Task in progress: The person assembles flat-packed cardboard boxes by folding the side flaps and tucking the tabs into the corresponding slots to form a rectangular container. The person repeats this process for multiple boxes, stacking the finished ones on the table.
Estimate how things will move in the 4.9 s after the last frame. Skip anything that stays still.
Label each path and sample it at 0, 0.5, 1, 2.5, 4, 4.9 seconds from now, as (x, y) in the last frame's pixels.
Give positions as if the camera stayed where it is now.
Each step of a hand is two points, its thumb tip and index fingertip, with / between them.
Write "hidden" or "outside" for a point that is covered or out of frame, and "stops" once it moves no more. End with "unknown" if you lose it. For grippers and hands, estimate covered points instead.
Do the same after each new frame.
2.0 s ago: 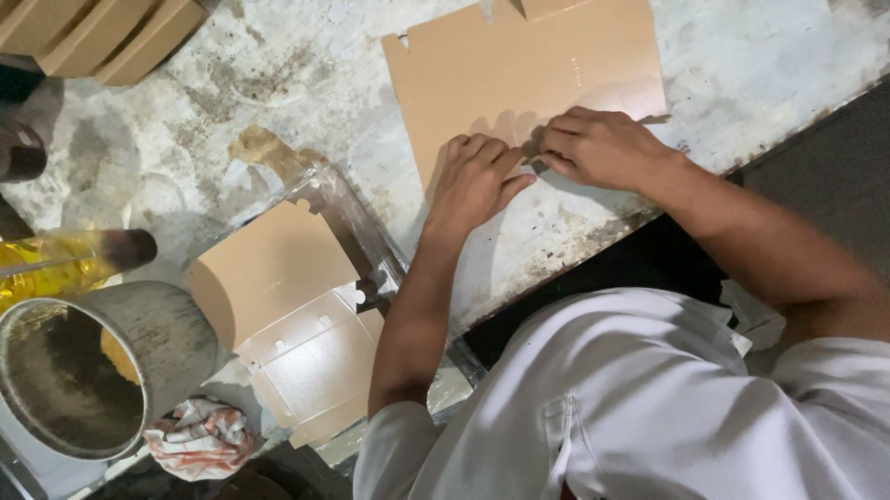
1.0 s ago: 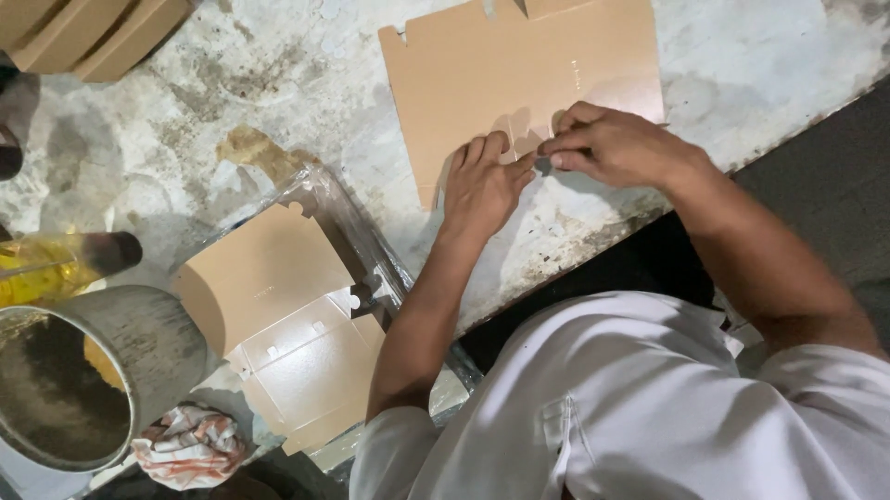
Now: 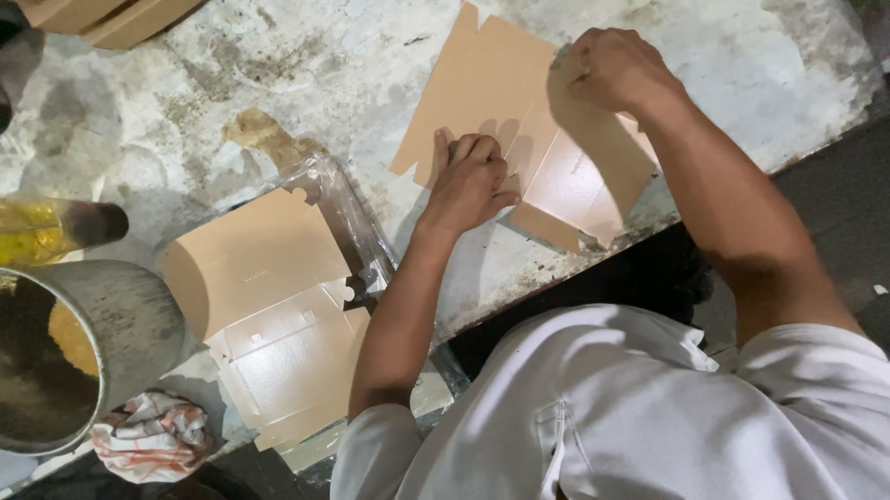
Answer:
brown cardboard box blank: (528, 136) (528, 137) (529, 140) (480, 181) (461, 175) (469, 173)
left hand: (519, 201)/(492, 195) (519, 200)/(492, 195) (520, 203)/(493, 195) (395, 201)/(367, 197) (400, 184)/(389, 143) (357, 132)/(319, 121)
right hand: (579, 83)/(577, 58) (579, 99)/(555, 72) (583, 108)/(548, 57) (517, 89)/(520, 58) (502, 131)/(486, 106) (489, 39)/(498, 13)

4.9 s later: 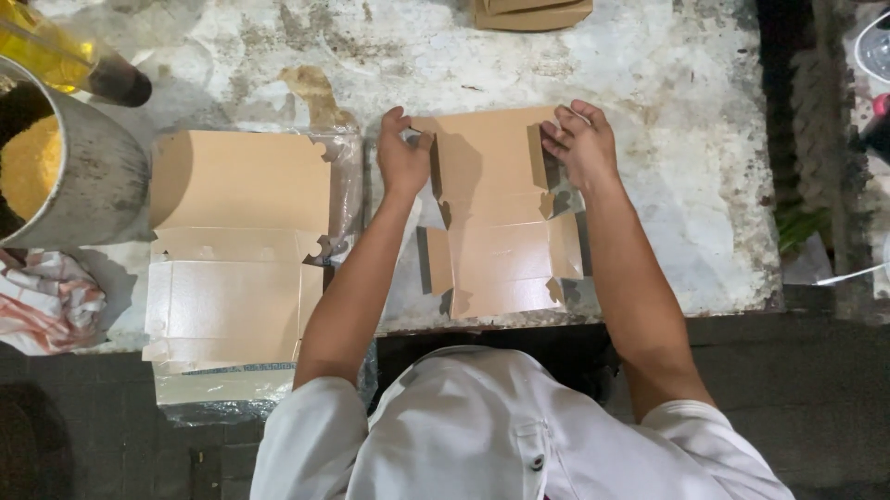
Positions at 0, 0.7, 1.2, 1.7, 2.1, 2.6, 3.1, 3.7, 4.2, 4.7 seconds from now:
brown cardboard box blank: (496, 210) (495, 217) (493, 217) (496, 214) (495, 206) (486, 215) (487, 220) (489, 219) (490, 216) (476, 201)
left hand: (425, 133)/(399, 108) (436, 141)/(442, 121) (426, 145)/(440, 138) (429, 146)/(442, 137) (452, 104)/(428, 93) (417, 115)/(443, 103) (434, 143)/(452, 127) (451, 168)/(489, 150) (440, 166)/(466, 150) (449, 120)/(457, 114)
right hand: (563, 117)/(575, 104) (554, 137)/(575, 110) (564, 123)/(574, 103) (543, 120)/(551, 93) (528, 121)/(548, 80) (548, 116)/(541, 101) (543, 142)/(541, 139) (549, 167)/(502, 140) (544, 172)/(527, 149) (490, 208)/(487, 185)

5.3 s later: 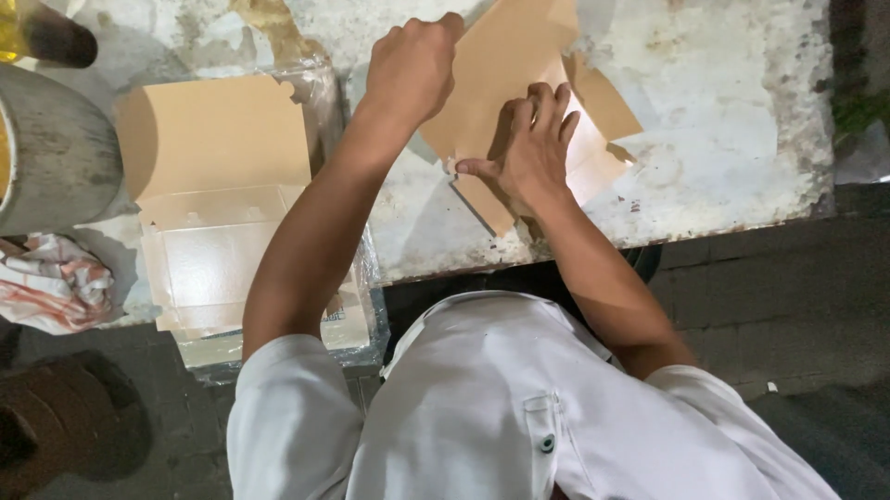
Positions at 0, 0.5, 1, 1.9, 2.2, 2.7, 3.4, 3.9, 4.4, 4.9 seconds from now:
brown cardboard box blank: (521, 118) (525, 128) (552, 129) (568, 152) (559, 163) (571, 147) (547, 136) (566, 144) (557, 164) (564, 171)
left hand: (415, 69)/(437, 55) (436, 87)/(438, 92) (522, 183)/(529, 105) (563, 218)/(557, 151) (560, 224)/(556, 154) (512, 154)/(535, 108) (502, 143)/(525, 93) (531, 171)/(562, 130) (548, 147)/(552, 107) (555, 183)/(554, 127)
right hand: (456, 165)/(517, 114) (482, 185)/(529, 97) (493, 163)/(529, 97) (548, 176)/(565, 117) (550, 132)/(544, 92) (616, 166)/(617, 161) (535, 227)/(560, 123) (527, 228)/(534, 154) (541, 226)/(546, 161) (560, 238)/(566, 183)

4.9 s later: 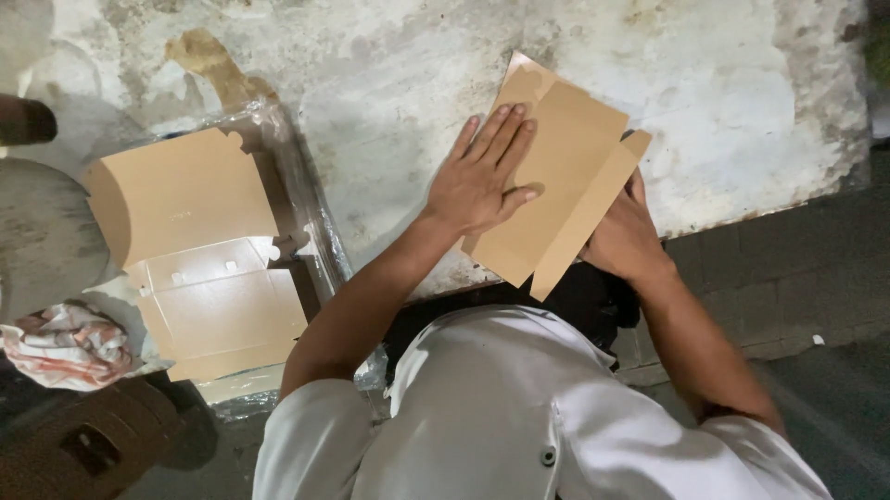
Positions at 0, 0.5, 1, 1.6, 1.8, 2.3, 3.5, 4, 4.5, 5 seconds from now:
brown cardboard box blank: (551, 174) (543, 175) (515, 157) (461, 124) (461, 109) (457, 113) (455, 107) (467, 124) (481, 135) (482, 132)
left hand: (539, 192)/(534, 126) (516, 216)/(511, 124) (456, 223)/(453, 211) (514, 267)/(517, 240) (488, 242)/(486, 237) (448, 234)/(447, 226) (454, 232)/(452, 227) (459, 240)/(450, 229) (471, 192)/(451, 185) (468, 207)/(433, 183)
right hand: (555, 245)/(557, 184) (566, 218)/(548, 180) (533, 235)/(531, 165) (533, 225)/(541, 169) (536, 224)/(549, 163) (550, 191)/(556, 163) (550, 195)/(557, 165) (540, 195)/(537, 183) (530, 188)/(545, 161) (563, 183)/(571, 158)

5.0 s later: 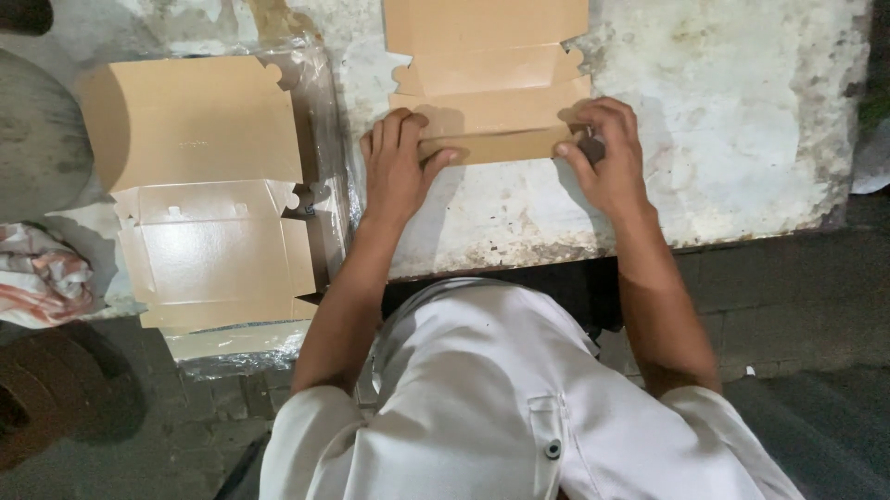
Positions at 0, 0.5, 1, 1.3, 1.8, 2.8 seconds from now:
brown cardboard box blank: (487, 69) (476, 65) (471, 81) (504, 78) (574, 149) (592, 169)
left hand: (458, 152)/(425, 122) (502, 175)/(509, 152) (485, 198)/(482, 202) (474, 191)/(458, 196) (491, 177)/(472, 163) (496, 179)/(506, 168)
right hand: (561, 140)/(575, 113) (557, 159)/(565, 136) (512, 184)/(512, 160) (508, 181)/(517, 182) (520, 186)/(517, 175) (511, 166)/(505, 172)

